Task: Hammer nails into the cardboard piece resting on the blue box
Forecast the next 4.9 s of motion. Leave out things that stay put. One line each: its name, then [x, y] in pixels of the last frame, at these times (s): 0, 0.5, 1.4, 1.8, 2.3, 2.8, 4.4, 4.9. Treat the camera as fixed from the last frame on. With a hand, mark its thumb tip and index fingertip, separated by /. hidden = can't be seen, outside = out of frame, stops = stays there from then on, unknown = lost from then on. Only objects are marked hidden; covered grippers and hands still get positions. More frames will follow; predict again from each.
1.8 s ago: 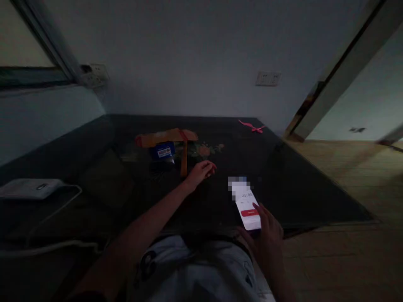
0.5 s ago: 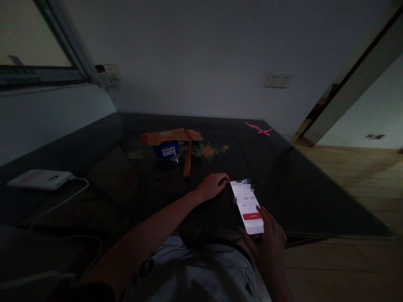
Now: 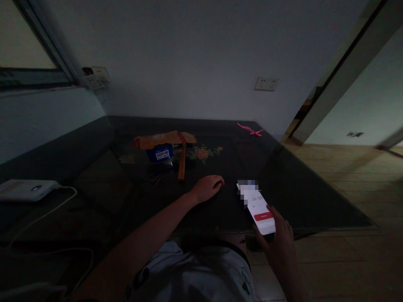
smartphone: [257, 207] [302, 199] [313, 198] stops
left hand: [220, 185]/[224, 186] [219, 184]/[223, 185] [213, 180]/[213, 179] [214, 174]/[215, 178] [218, 181]/[218, 183] [218, 182]/[217, 183] [166, 150]/[164, 132] unknown
right hand: [256, 224]/[268, 206] [299, 211]/[312, 200] [211, 165]/[212, 170] [207, 163]/[209, 169] [205, 165]/[206, 169] [202, 168]/[203, 169] [198, 168]/[198, 170] [178, 158]/[182, 153]

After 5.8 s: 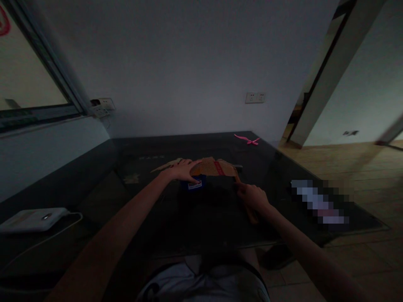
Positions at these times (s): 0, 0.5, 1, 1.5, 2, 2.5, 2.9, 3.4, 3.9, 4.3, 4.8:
bunch of small nails: [157, 198] [155, 198] [154, 199] [174, 208] [205, 206] stops
left hand: [197, 182]/[201, 161] [182, 163]/[178, 147] [164, 202]/[169, 190] [177, 221]/[189, 205] [211, 216]/[221, 202] [208, 206]/[215, 198] [207, 211]/[215, 207] [209, 214]/[215, 206] [202, 206]/[199, 205] [203, 206]/[206, 200] [204, 211]/[208, 204]

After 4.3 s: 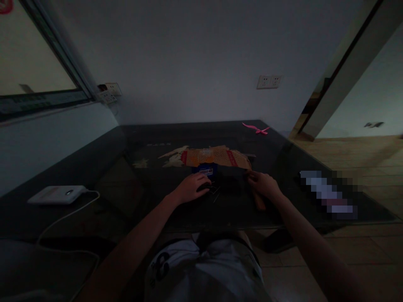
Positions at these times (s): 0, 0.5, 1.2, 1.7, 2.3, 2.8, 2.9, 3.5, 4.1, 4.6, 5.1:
left hand: [209, 190]/[212, 185] [209, 195]/[213, 189] [208, 193]/[208, 191] [209, 195]/[209, 192] [206, 187]/[206, 186] [202, 181]/[199, 183] [199, 178]/[193, 183] [199, 175]/[193, 165] [195, 180]/[187, 177] [206, 201]/[205, 198] [208, 199]/[209, 199]

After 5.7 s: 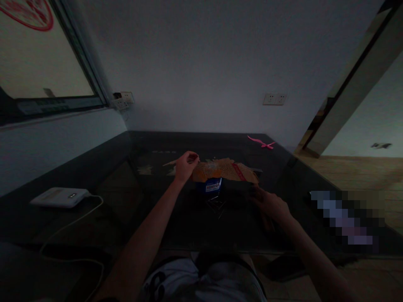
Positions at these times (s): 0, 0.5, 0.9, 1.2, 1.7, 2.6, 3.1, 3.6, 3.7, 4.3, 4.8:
wooden-handled hammer: [261, 200] [261, 197] [261, 198] [261, 198] [267, 190] [281, 171] [246, 172] [226, 175] [226, 174] [226, 178] [229, 178]
left hand: [198, 157]/[198, 156] [198, 161]/[197, 159] [199, 163]/[198, 161] stops

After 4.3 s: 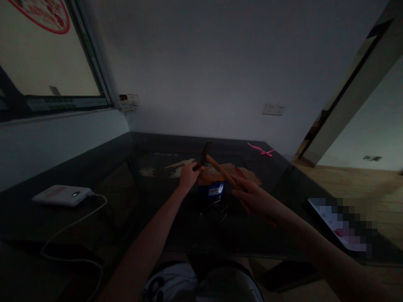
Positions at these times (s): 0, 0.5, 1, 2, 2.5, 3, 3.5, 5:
wooden-handled hammer: [232, 182] [235, 182] [238, 181] [269, 193] [266, 196] [267, 196] [266, 197] [255, 194]
left hand: [203, 167]/[203, 168] [203, 167]/[203, 168] [202, 167]/[203, 167] [222, 215]/[228, 215] [222, 217]/[227, 220] [229, 222]/[230, 222] [241, 221]/[239, 221] [207, 166]/[207, 165]
right hand: [231, 192]/[225, 177] [234, 192]/[228, 176] [237, 192]/[233, 175] [263, 201]/[262, 191] [261, 203]/[259, 189] [261, 202]/[260, 190] [260, 202]/[260, 191] [251, 200]/[248, 187]

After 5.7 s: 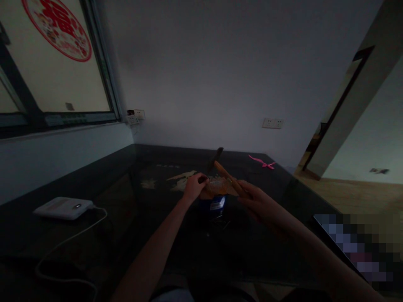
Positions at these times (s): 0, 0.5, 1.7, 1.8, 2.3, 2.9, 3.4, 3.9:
wooden-handled hammer: [239, 189] hidden [234, 192] [232, 192] [230, 195] [240, 191] [261, 191] [260, 193]
left hand: [207, 181]/[208, 180] [207, 181]/[207, 180] [203, 180]/[204, 180] [203, 180]/[204, 181] [204, 181]/[204, 182] [204, 181]/[205, 180] [205, 179]/[207, 177] [220, 229]/[220, 227]

